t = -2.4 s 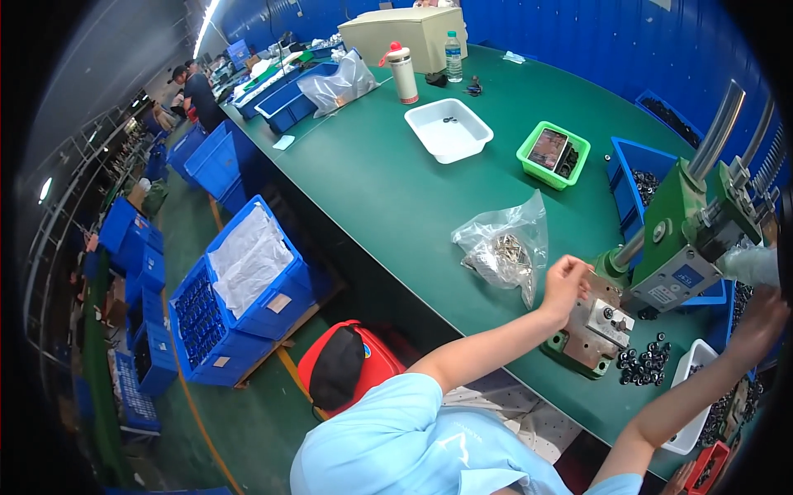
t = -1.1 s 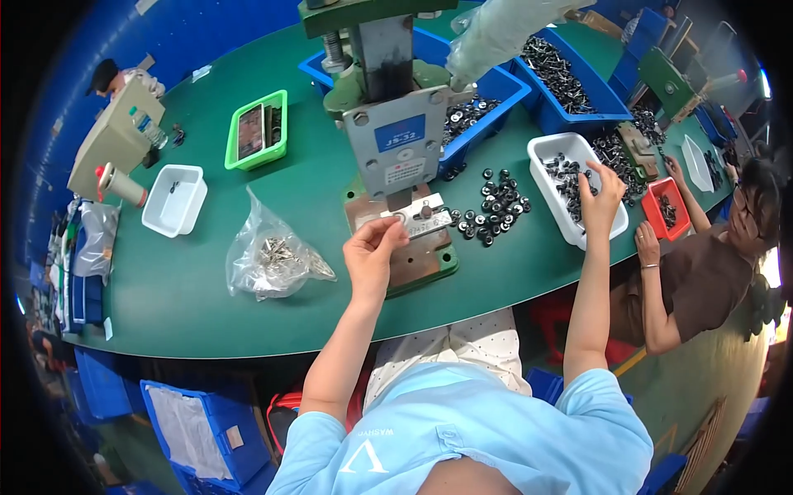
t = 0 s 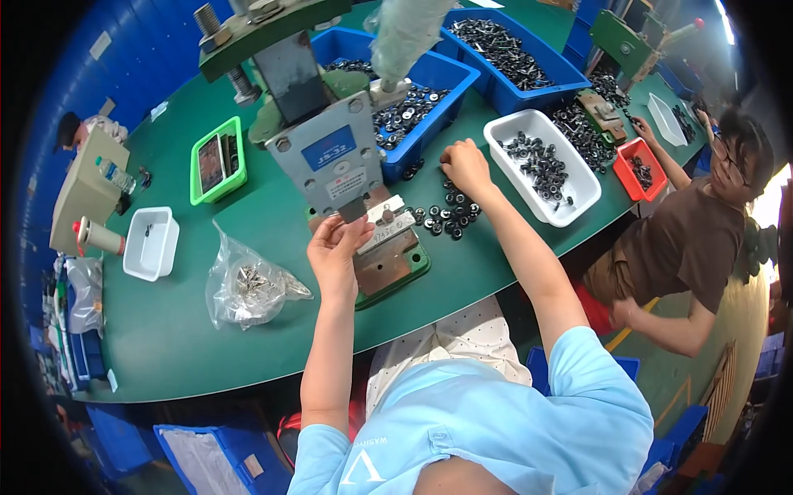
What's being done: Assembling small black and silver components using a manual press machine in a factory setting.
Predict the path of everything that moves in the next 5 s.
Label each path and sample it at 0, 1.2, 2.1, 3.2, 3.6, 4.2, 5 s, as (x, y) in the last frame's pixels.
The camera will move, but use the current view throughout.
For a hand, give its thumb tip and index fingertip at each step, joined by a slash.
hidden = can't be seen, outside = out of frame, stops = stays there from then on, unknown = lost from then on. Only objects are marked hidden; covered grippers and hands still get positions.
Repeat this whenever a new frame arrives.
plastic-wrapped press lever with red knob: (406, 27) hidden (551, 38) (408, 37) stops
small black and silver wheel: (444, 165) (364, 225) (353, 231) (356, 229) (528, 140) hidden hidden
small black and silver wheel: hidden hidden hidden hidden hidden (460, 169) (410, 189)
left hand: (352, 220)/(349, 215) (355, 231)/(352, 225) (317, 226)/(323, 223) (328, 249)/(328, 238) (365, 236)/(365, 226) (354, 219)/(359, 217) (347, 230)/(351, 218)

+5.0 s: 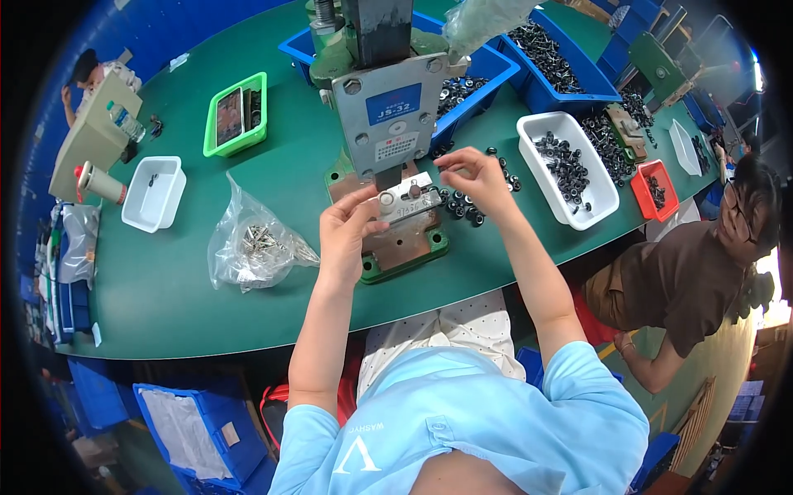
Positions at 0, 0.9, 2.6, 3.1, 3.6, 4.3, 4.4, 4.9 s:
plastic-wrapped press lever with red knob: (489, 17) (489, 17) (489, 17) (532, 16) (530, 149) (486, 17) stops
small black and silver wheel: (440, 168) (405, 188) (386, 197) (385, 198) (386, 198) (386, 198) (386, 198) hidden
left hand: (373, 199)/(377, 188) (372, 203)/(375, 186) (390, 205)/(377, 192) (388, 202)/(371, 191) (378, 201)/(373, 192) (300, 173)/(311, 179) (304, 171)/(315, 176) (386, 200)/(387, 195)
right hand: (444, 177)/(440, 165) (414, 188)/(414, 179) (443, 169)/(450, 142) unknown

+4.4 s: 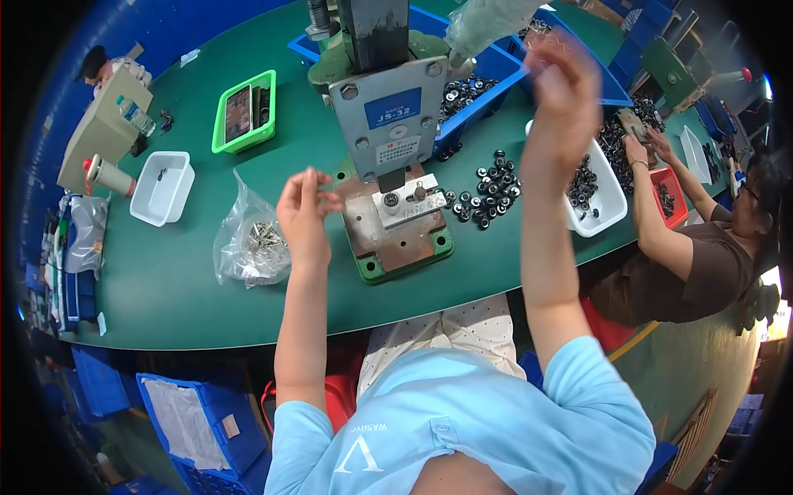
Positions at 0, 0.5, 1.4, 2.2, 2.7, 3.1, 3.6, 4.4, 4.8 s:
plastic-wrapped press lever with red knob: (489, 19) (489, 19) (489, 19) (516, 92) (532, 156) (569, 143) outside (493, 16) (493, 16)
small black and silver wheel: hidden hidden (407, 189) (394, 198) (389, 200) (389, 200) (389, 200) (389, 196) (379, 205)
small silver pin: hidden (385, 202) (358, 205) (382, 202) hidden hidden hidden hidden hidden
left hand: (310, 170)/(321, 175) (392, 201)/(393, 195) (370, 203)/(360, 186) (396, 205)/(387, 198) (363, 196)/(375, 189) (365, 168)/(364, 179) (305, 155)/(318, 159) (327, 196)/(331, 186) (331, 212)/(333, 202)
right hand: (551, 75)/(549, 52) (489, 154)/(485, 152) (412, 201)/(411, 184) unknown

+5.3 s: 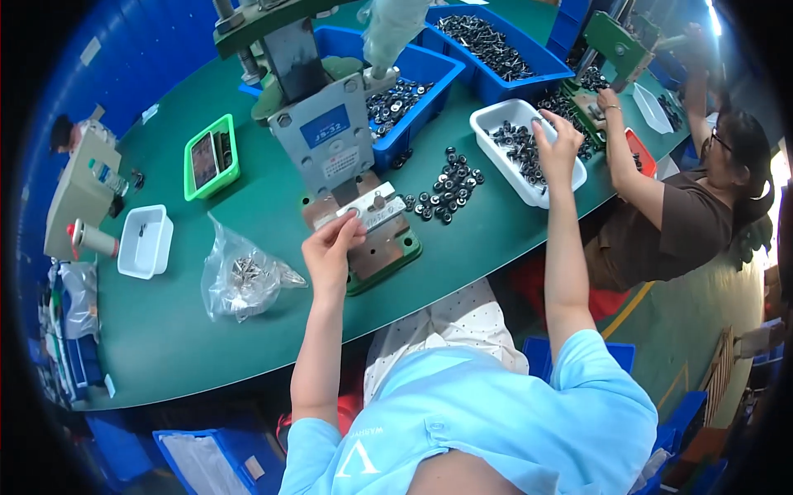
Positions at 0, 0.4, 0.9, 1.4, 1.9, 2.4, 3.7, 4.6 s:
small black and silver wheel: (538, 119) (517, 159) hidden hidden hidden hidden hidden hidden
small black and silver wheel: hidden hidden (415, 152) (359, 207) (353, 215) stops
left hand: (353, 221)/(354, 214) (349, 208)/(353, 206) (347, 206)/(348, 203) (343, 221)/(341, 215) (356, 221)/(349, 213) (355, 220)/(343, 212) (334, 203)/(339, 190) (303, 198)/(304, 191)
right hand: (538, 126)/(542, 117) (517, 161)/(514, 156) (415, 157)/(414, 150) (364, 209)/(362, 203) (453, 52)/(437, 42) unknown

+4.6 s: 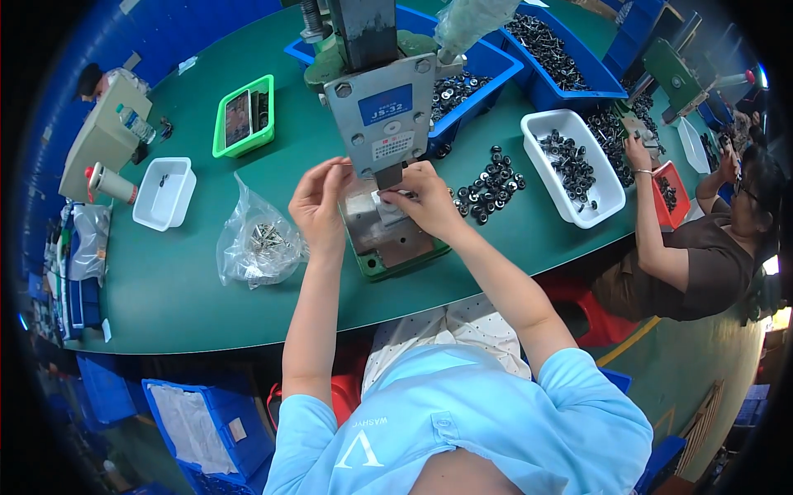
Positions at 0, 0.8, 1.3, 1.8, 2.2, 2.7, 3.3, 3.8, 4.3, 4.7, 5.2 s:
plastic-wrapped press lever with red knob: (473, 19) (473, 19) (473, 19) (473, 19) (473, 19) (473, 19) (529, 72) (512, 153) (466, 19) stops
small black and silver wheel: hidden (446, 150) (452, 153) (452, 168) (404, 186) (385, 199) (388, 198) (387, 198) (387, 198) (389, 192) hidden
small silver pin: hidden hidden hidden (351, 203) (359, 207) (376, 202) hidden hidden hidden hidden hidden
left hand: (339, 173)/(340, 165) (384, 192)/(361, 190) (381, 200)/(355, 189) (355, 210)/(342, 200) (365, 208)/(358, 203) (392, 206)/(379, 197) (387, 204)/(375, 190) (368, 191)/(373, 189) (319, 188)/(330, 186) (379, 211)/(382, 205) (381, 190)/(365, 187)
right hand: (396, 190)/(395, 180) (443, 155)/(451, 144) (451, 158)/(456, 151) (451, 177)/(452, 162) (408, 196)/(408, 178) (474, 105)/(471, 87) (769, 173)/(729, 120) (624, 307)/(595, 307) unknown

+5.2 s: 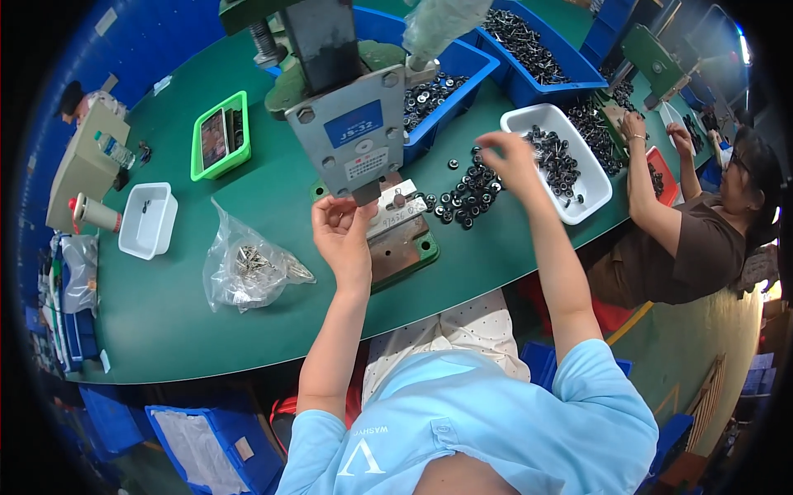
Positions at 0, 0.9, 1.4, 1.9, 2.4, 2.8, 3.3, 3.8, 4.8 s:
plastic-wrapped press lever with red knob: (444, 22) (444, 22) (519, 26) (523, 164) outside outside outside outside outside
small black and silver wheel: (452, 163) (368, 211) (372, 209) (381, 209) (381, 209) (381, 209) (381, 209) (381, 209) hidden
left hand: (366, 201)/(349, 199) (376, 215)/(356, 206) (375, 213)/(353, 195) (369, 209)/(365, 205) (330, 184)/(342, 183) (318, 179)/(333, 180) (322, 186)/(328, 180) (325, 187)/(334, 188) (296, 205)/(298, 199)
right hand: (484, 153)/(481, 140) (464, 99)/(456, 78) unknown

